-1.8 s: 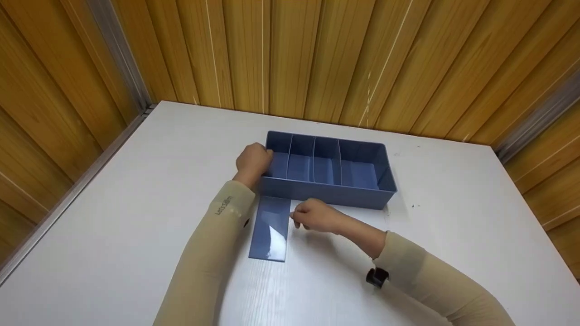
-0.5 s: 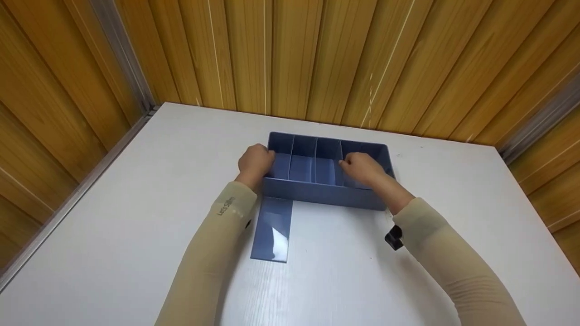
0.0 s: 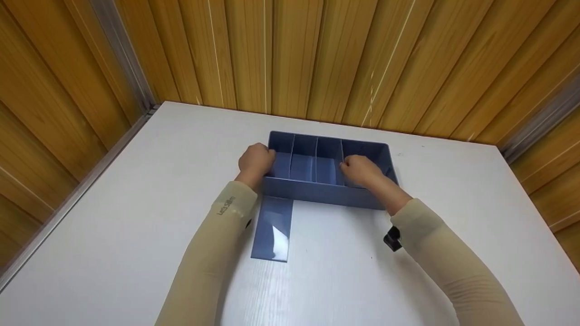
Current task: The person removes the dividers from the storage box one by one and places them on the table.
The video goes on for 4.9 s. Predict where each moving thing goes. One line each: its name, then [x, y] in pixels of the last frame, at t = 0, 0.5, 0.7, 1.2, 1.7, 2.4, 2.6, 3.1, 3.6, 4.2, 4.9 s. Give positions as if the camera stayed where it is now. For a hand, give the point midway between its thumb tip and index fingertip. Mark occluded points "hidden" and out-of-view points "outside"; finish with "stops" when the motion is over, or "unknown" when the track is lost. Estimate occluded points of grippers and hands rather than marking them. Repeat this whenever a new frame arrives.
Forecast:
right hand: [349, 172] [349, 171] [347, 171] [348, 170] [348, 170] [349, 170] [349, 168] [351, 165] [352, 163] [353, 161] [355, 159]

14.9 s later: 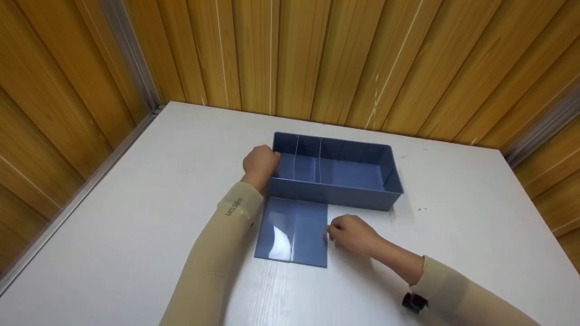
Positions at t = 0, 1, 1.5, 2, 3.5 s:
right hand: [335, 237] [327, 169] [327, 171] [328, 170] [330, 158]

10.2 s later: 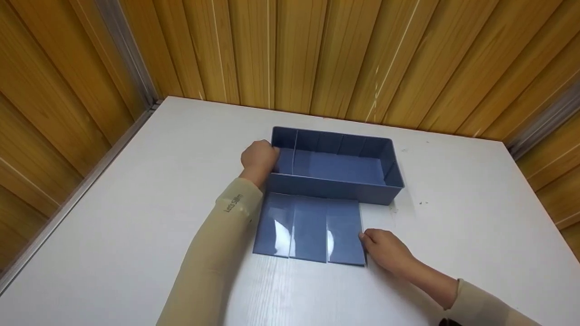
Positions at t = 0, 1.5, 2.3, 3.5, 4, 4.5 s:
right hand: [368, 246] [375, 231] [356, 175] [300, 165] [301, 163] [304, 153]

